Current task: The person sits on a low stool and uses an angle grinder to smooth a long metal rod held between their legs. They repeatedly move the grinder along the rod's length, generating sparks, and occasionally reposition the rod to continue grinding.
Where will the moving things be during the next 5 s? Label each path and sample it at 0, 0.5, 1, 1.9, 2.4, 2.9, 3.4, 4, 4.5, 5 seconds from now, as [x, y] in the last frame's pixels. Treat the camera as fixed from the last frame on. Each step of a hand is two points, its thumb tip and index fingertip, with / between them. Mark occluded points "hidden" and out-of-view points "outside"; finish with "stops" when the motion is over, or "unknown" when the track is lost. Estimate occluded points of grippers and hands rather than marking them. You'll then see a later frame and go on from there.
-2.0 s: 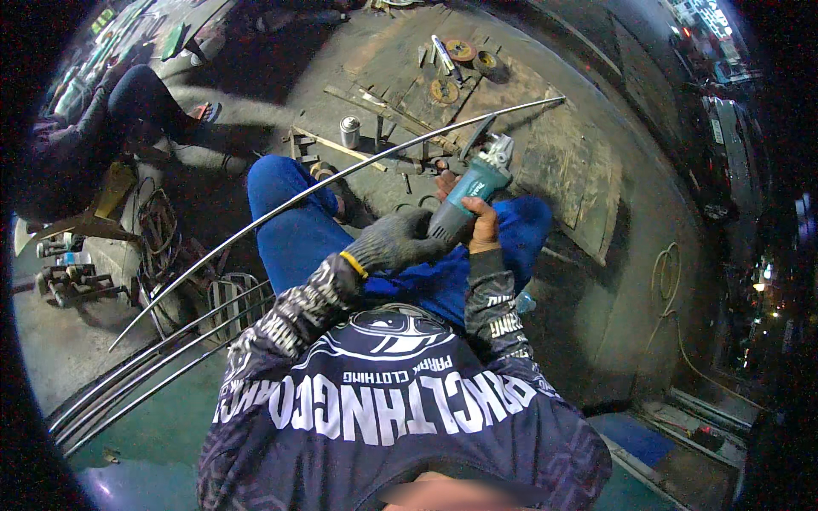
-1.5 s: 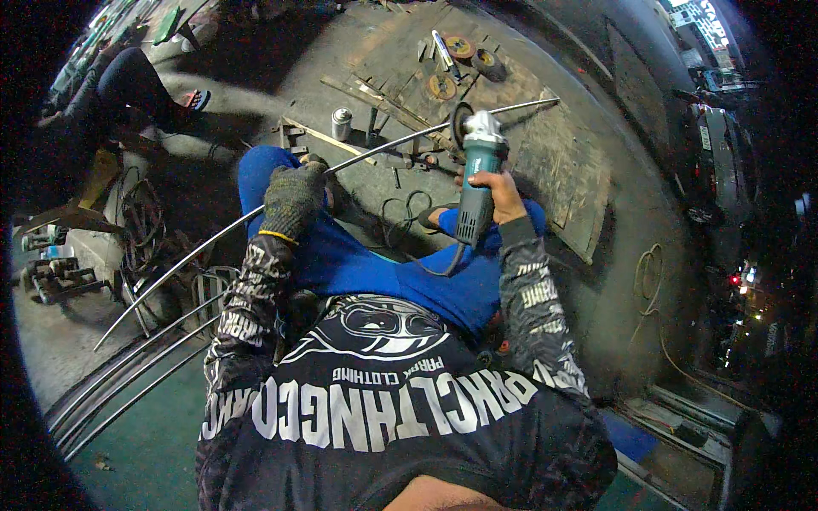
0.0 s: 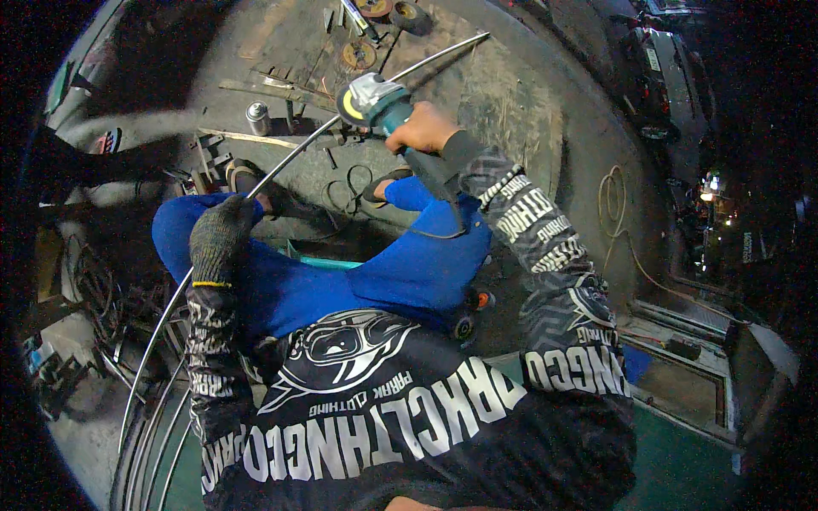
teal angle grinder: [399, 125] [395, 135] [374, 141] [457, 112] [496, 107] [524, 94] [519, 91] [468, 97] [403, 115] [364, 134]
long metal rod: [262, 184] [265, 199] [271, 180] [291, 173] [299, 178] [323, 180] [313, 177] [284, 177] [261, 189] [257, 185]
left hand: [253, 205]/[244, 205] [227, 246]/[223, 244] [259, 196]/[250, 197] [241, 232]/[235, 224] [216, 260]/[214, 250] [201, 297]/[202, 285] [202, 284]/[203, 270] [228, 238]/[225, 228] [250, 205]/[239, 206] [255, 195]/[244, 196]
right hand: [389, 147]/[409, 132] [391, 161]/[402, 144] [374, 172]/[384, 155] [441, 132]/[459, 126] [478, 116]/[476, 115] [514, 97]/[506, 95] [507, 90]/[502, 94] [447, 102]/[452, 102] [391, 130]/[408, 126] [353, 163]/[373, 146]

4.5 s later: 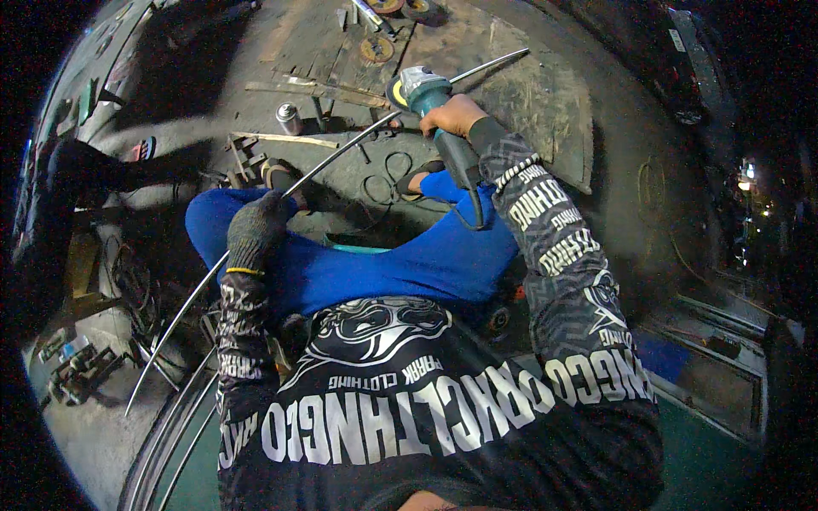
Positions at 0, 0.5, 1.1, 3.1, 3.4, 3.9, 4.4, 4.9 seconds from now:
teal angle grinder: [435, 112] [397, 132] [395, 138] [539, 77] [520, 76] [477, 89] [444, 102] [408, 124]
long metal rod: [297, 187] [294, 182] [297, 182] [337, 180] [323, 178] [313, 175] [302, 181] [302, 179]
left hand: [291, 200]/[281, 202] [296, 191]/[286, 193] [299, 191]/[288, 194] [250, 259]/[245, 251] [262, 241]/[256, 234] [282, 208]/[275, 212] [292, 195]/[282, 199] [299, 191]/[290, 192]
right hand: [424, 127]/[440, 122] [387, 160]/[407, 143] [389, 167]/[410, 145] [526, 80]/[521, 83] [507, 84]/[505, 86] [464, 104]/[462, 104] [432, 122]/[448, 114] [398, 147]/[421, 133]

